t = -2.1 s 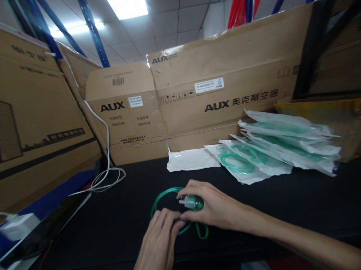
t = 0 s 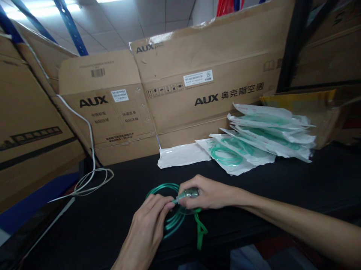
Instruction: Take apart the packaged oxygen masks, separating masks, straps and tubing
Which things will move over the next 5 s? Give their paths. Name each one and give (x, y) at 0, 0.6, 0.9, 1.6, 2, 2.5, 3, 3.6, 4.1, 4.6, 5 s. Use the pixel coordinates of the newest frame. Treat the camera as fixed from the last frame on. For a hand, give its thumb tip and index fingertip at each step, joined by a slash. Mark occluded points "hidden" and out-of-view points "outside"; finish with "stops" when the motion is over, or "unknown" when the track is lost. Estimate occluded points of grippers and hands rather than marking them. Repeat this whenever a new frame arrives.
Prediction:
oxygen mask with green strap and coiled tubing: (177, 204) (176, 203) (174, 204) (175, 204) (173, 200) (168, 184) (182, 183) (184, 177) (187, 180) (190, 163) (196, 154)
white and clear packaging pouch: (183, 156) (183, 156) (183, 156) (183, 156) (183, 156) (183, 156) (183, 156) (183, 156) (183, 156) (183, 156) (177, 166)
left hand: (171, 205)/(177, 204) (169, 201)/(175, 204) (165, 202)/(173, 208) (176, 239)/(170, 212) (159, 234)/(164, 231) (172, 206)/(175, 206) (183, 181)/(179, 175) (177, 166)/(177, 172) (178, 163)/(179, 179) (172, 165)/(174, 167) (162, 163)/(159, 171)
right hand: (181, 205)/(185, 208) (175, 200)/(182, 207) (176, 205)/(178, 208) (183, 209)/(175, 205) (183, 203)/(172, 198) (176, 172)/(169, 174) (175, 169)/(176, 174) (181, 158)/(183, 166) (181, 160)/(180, 162) (190, 146)/(189, 146) (196, 139)/(196, 140)

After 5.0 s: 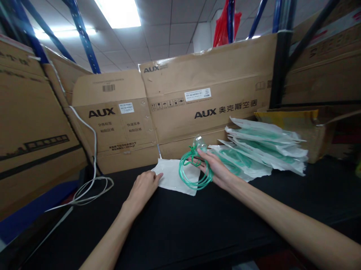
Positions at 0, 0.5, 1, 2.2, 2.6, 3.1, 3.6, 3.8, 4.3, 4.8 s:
oxygen mask with green strap and coiled tubing: (196, 165) (195, 167) (195, 168) (193, 174) (188, 193) (188, 203) (188, 200) (187, 200) (185, 197) (183, 199)
white and clear packaging pouch: (177, 176) (175, 178) (174, 176) (170, 180) (161, 180) (163, 170) (166, 164) (168, 166) (166, 175) (163, 177)
left hand: (163, 173)/(159, 181) (178, 186)/(184, 182) (185, 194)/(186, 187) (178, 184)/(181, 185) (175, 176)/(176, 179) (173, 171)/(177, 168) (184, 182)/(190, 178) (185, 183)/(189, 177) (180, 184)/(184, 174) (180, 183)/(184, 175)
right hand: (196, 150)/(196, 151) (195, 152)/(193, 152) (195, 153)/(192, 153) (191, 157)/(189, 157) (182, 176)/(178, 172) (178, 185)/(179, 186) (182, 182)/(180, 179) (184, 183)/(181, 179) (187, 180)/(181, 179) (182, 188)/(182, 192)

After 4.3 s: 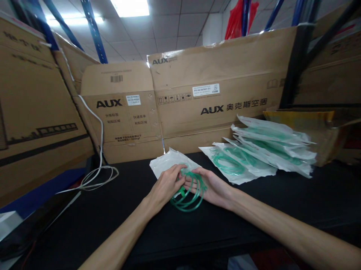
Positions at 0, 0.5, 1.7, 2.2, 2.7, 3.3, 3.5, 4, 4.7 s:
oxygen mask with green strap and coiled tubing: (188, 190) (187, 191) (176, 169) (176, 173) (177, 168) (174, 157) (174, 157) (175, 155) (234, 145)
white and clear packaging pouch: (174, 167) (172, 168) (180, 176) (182, 180) (181, 172) (178, 164) (177, 165) (178, 158) (237, 147)
left hand: (183, 177)/(188, 168) (184, 177)/(188, 169) (195, 181)/(200, 177) (199, 189)/(201, 193) (195, 189)/(186, 194) (174, 158)/(175, 159) (169, 156)/(175, 158) (169, 158)/(173, 156) (188, 165)/(189, 168)
right hand: (191, 173)/(185, 172) (187, 181)/(186, 185) (189, 187)/(182, 177) (203, 169)/(200, 174) (188, 164)/(195, 165) (193, 154)/(191, 157) (193, 155)/(190, 157) (195, 157)/(187, 155) (242, 148)/(229, 149)

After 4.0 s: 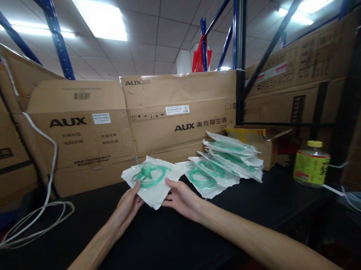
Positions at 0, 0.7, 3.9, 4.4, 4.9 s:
oxygen mask with green strap and coiled tubing: (149, 175) (206, 159) stops
white and clear packaging pouch: (153, 179) (209, 161) (210, 164) stops
left hand: (142, 181)/(147, 178) (160, 188)/(164, 190) unknown
right hand: (167, 177)/(160, 177) (210, 164)/(201, 165) unknown

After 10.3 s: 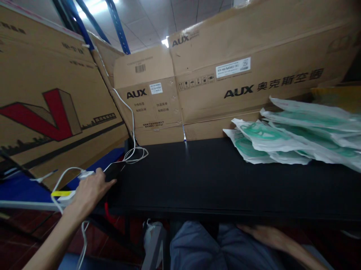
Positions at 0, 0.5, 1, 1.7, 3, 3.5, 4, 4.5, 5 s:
packaged oxygen mask with green tubing: (319, 114) (319, 114) (319, 114) (314, 111) (197, 158) (189, 147) (188, 147) (188, 143) (193, 145)

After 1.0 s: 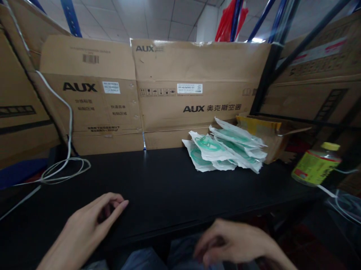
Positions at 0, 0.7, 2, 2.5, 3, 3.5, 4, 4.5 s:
packaged oxygen mask with green tubing: (239, 133) (237, 133) (152, 172) (146, 159) (144, 159) (144, 155) (150, 157) (150, 155)
left hand: (133, 205)/(128, 206) (144, 203)/(144, 213) (136, 154)/(143, 154) (121, 151)/(130, 148) (118, 149)/(129, 147) (114, 143)/(128, 142) (134, 146)/(138, 146) (134, 145)/(138, 146)
right hand: (204, 247)/(199, 250) (241, 127)/(241, 131) (153, 199)/(147, 181) (165, 170)/(168, 179) (168, 164)/(171, 176) (163, 167)/(166, 176) (167, 164)/(167, 168) (166, 164)/(169, 166)

